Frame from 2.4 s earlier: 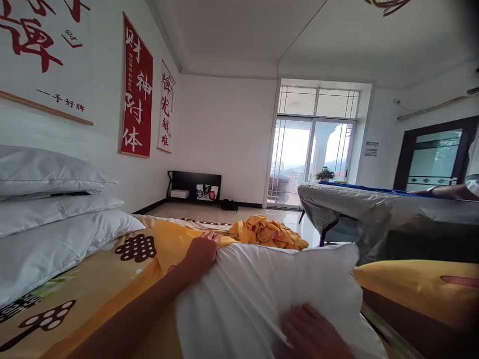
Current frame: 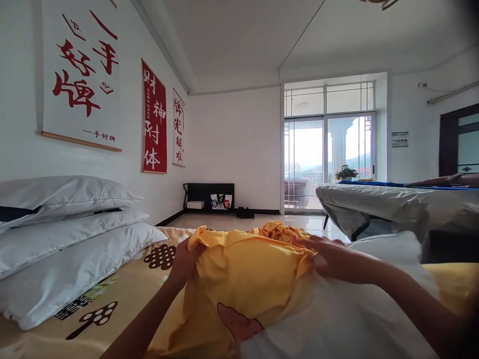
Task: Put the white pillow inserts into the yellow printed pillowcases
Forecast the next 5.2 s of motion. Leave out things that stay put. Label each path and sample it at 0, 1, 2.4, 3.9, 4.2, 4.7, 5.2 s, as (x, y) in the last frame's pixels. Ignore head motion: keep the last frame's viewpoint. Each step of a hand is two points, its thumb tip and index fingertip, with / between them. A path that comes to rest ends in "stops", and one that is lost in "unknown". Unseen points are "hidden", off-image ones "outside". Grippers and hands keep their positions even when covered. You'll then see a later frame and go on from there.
white pillow insert: hidden (364, 304) (356, 305) (361, 309) (355, 309) stops
yellow printed pillowcase: (239, 284) (237, 291) (234, 292) (232, 287) (240, 284) (236, 283) (239, 288)
left hand: (207, 241)/(203, 240) (208, 245)/(204, 254) (200, 253)/(196, 261) (186, 249)/(177, 255) (192, 256)/(179, 260) unknown

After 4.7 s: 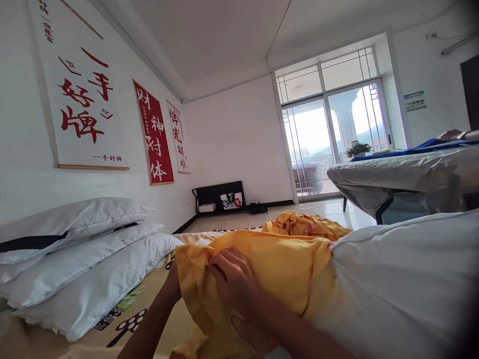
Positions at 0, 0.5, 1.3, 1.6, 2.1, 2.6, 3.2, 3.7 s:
white pillow insert: (378, 289) (377, 292) (376, 287) (376, 290) (366, 301) (369, 316) (350, 316) (354, 310)
yellow printed pillowcase: (251, 279) (255, 284) (244, 283) (248, 275) (247, 281) (242, 278) (226, 279) (229, 283)
right hand: (211, 263)/(209, 271) (214, 258)/(212, 264) (251, 228)/(253, 238) (260, 220)/(256, 223) (258, 228)/(261, 233) (301, 239)/(307, 247) (299, 252)/(292, 253) (301, 248)/(300, 245)

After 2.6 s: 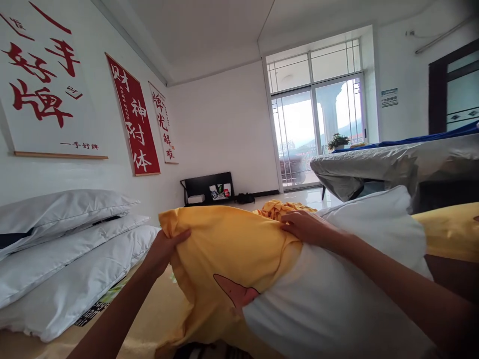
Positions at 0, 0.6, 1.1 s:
white pillow insert: (337, 289) (321, 290) (325, 285)
yellow printed pillowcase: (225, 264) (208, 266) (211, 269)
left hand: (193, 230)/(191, 224) (171, 222)/(168, 226) (167, 242)/(166, 237)
right hand: (282, 224)/(287, 231) (280, 236)/(274, 238) (281, 232)/(281, 229)

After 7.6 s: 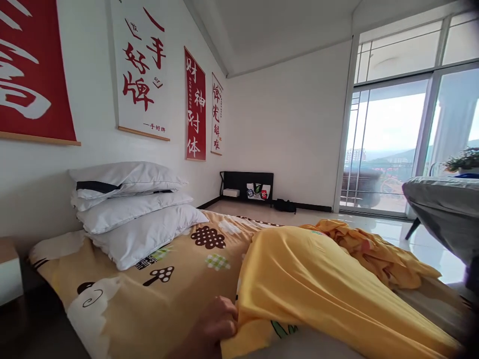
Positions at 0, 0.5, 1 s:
yellow printed pillowcase: (314, 289) (304, 285) (308, 244)
left hand: (236, 335)/(232, 343) (243, 270)/(243, 269) (257, 205)/(248, 212)

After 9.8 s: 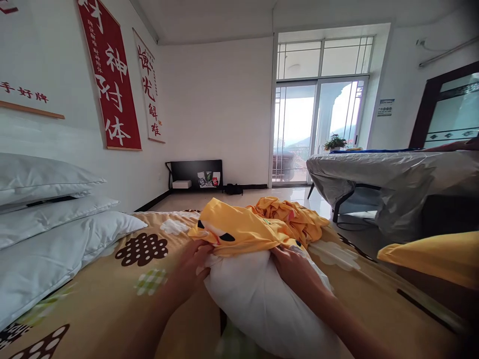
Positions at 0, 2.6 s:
white pillow insert: (258, 299) (226, 302)
yellow printed pillowcase: (239, 229) (195, 250)
left hand: (204, 265)/(213, 250) (194, 267)/(198, 263)
right hand: (276, 254)/(267, 253) (216, 323)/(202, 306)

